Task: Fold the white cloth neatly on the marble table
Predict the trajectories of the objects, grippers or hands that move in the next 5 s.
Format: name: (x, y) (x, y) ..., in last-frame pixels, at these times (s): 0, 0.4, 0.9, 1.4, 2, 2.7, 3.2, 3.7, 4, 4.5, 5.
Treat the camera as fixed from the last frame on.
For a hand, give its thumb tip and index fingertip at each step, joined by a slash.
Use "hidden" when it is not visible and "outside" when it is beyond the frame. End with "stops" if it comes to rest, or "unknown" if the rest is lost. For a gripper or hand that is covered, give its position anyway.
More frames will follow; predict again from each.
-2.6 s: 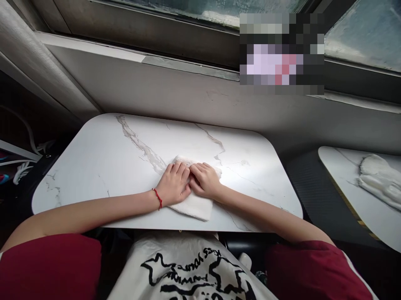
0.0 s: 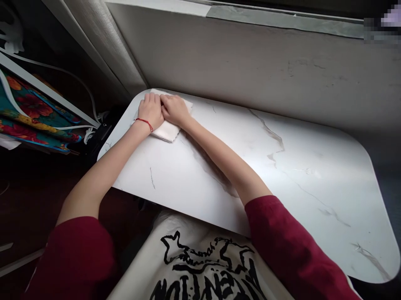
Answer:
folded white cloth: (165, 117) (183, 109) (190, 185) (189, 157) (217, 118) (221, 124) (218, 157) (217, 194) (220, 187) (252, 138) (255, 125)
left hand: (161, 108)/(162, 102) (181, 102)/(182, 97) (183, 177)/(183, 162) (184, 152)/(179, 139) (213, 111)/(210, 104) (217, 120)/(215, 111) (212, 151)/(212, 138) (210, 185)/(209, 171) (217, 176)/(214, 162) (250, 133)/(247, 123) (254, 117)/(250, 109)
right hand: (162, 104)/(161, 106) (182, 97)/(180, 98) (184, 177)/(182, 171) (185, 150)/(183, 147) (215, 108)/(213, 108) (222, 117)/(217, 116) (217, 148)/(213, 146) (214, 186)/(211, 184) (221, 178)/(219, 175) (254, 132)/(252, 132) (259, 115)/(254, 114)

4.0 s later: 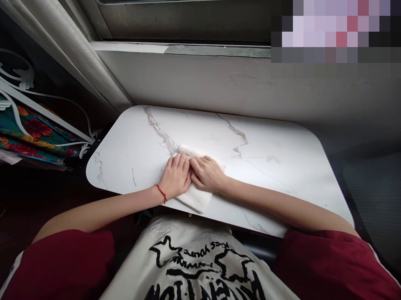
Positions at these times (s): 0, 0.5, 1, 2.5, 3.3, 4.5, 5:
folded white cloth: (193, 181) (219, 138) (222, 127) (232, 175) (250, 131) (249, 131) (244, 159)
left hand: (189, 171)/(188, 160) (216, 133)/(214, 126) (219, 121)/(217, 115) (230, 171)/(228, 160) (252, 126)/(249, 119) (252, 126)/(247, 118) (244, 154)/(245, 143)
right hand: (192, 171)/(191, 170) (219, 132)/(218, 133) (223, 118)/(220, 118) (233, 162)/(234, 166) (248, 119)/(247, 121) (248, 117)/(246, 121) (248, 148)/(246, 149)

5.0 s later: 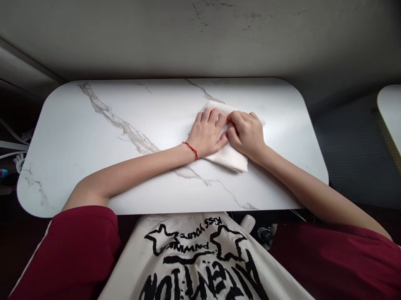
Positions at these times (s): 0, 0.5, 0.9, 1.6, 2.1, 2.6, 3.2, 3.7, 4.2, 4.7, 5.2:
folded white cloth: (225, 137) (241, 108) (250, 104) (278, 162) (276, 103) (274, 93) (271, 102) (273, 167) (245, 118) (231, 97) (228, 105)
left hand: (225, 132)/(224, 117) (244, 102)/(239, 92) (258, 98)/(256, 88) (287, 162)/(290, 146) (281, 105)/(284, 90) (277, 91)/(279, 78) (274, 103)/(275, 87) (280, 168)/(284, 153) (253, 113)/(255, 102) (234, 86)/(232, 80) (233, 100)/(230, 90)
right hand: (228, 123)/(226, 125) (239, 92)/(239, 97) (255, 89)/(253, 93) (299, 151)/(295, 152) (285, 92)/(285, 96) (279, 73)/(282, 81) (279, 91)/(280, 93) (292, 157)/(288, 159) (257, 107)/(259, 109) (240, 78)/(235, 81) (241, 91)/(235, 95)

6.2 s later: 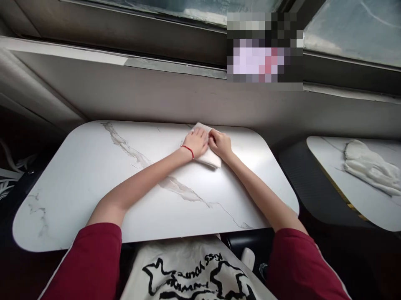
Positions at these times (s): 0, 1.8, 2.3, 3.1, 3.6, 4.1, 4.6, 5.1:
folded white cloth: (204, 147) hidden (193, 168) (172, 191) (142, 145) (129, 158) (99, 210) (126, 144)

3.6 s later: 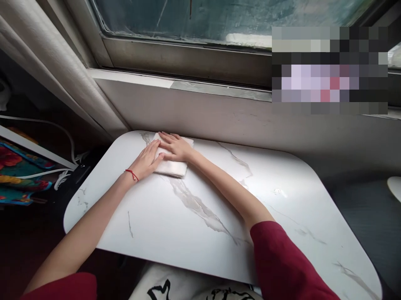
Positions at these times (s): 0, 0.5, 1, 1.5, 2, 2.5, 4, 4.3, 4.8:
folded white cloth: (172, 156) (159, 167) (128, 213) (158, 153) (184, 158) (202, 220) (226, 187) (232, 233) (238, 188)
left hand: (163, 155)/(161, 142) (149, 155)/(147, 161) (114, 215)/(112, 214) (152, 153)/(150, 144) (174, 156)/(175, 149) (210, 226)/(216, 196) (231, 182)/(234, 166) (240, 233)/(244, 207) (243, 180)/(246, 166)
right hand: (160, 156)/(156, 143) (148, 168)/(147, 151) (114, 223)/(105, 198) (153, 154)/(149, 141) (174, 157)/(172, 143) (197, 231)/(183, 202) (223, 186)/(216, 172) (228, 236)/(215, 213) (235, 184)/(226, 173)

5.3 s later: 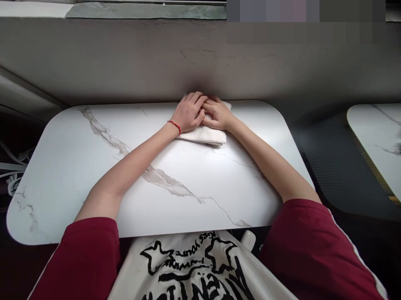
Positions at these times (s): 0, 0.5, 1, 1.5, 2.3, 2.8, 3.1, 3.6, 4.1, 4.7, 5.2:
folded white cloth: (204, 123) (205, 123) (212, 138) (228, 181) (231, 136) (262, 125) (261, 127) (264, 148) (279, 165) (246, 127) (247, 134)
left hand: (206, 112)/(209, 102) (207, 110)/(209, 102) (214, 129)/(223, 120) (240, 179)/(251, 166) (234, 128)/(245, 117) (264, 112)/(275, 107) (263, 113)/(269, 105) (271, 137)/(277, 128) (284, 154)/(288, 146) (242, 110)/(248, 105) (243, 124)/(251, 117)
right hand: (199, 118)/(194, 114) (200, 117)/(195, 114) (208, 133)/(206, 128) (231, 180)/(227, 161) (230, 131)/(226, 125) (260, 118)/(256, 117) (260, 118)/(253, 111) (267, 141)/(262, 128) (278, 157)/(274, 144) (243, 116)/(238, 109) (242, 129)/(239, 120)

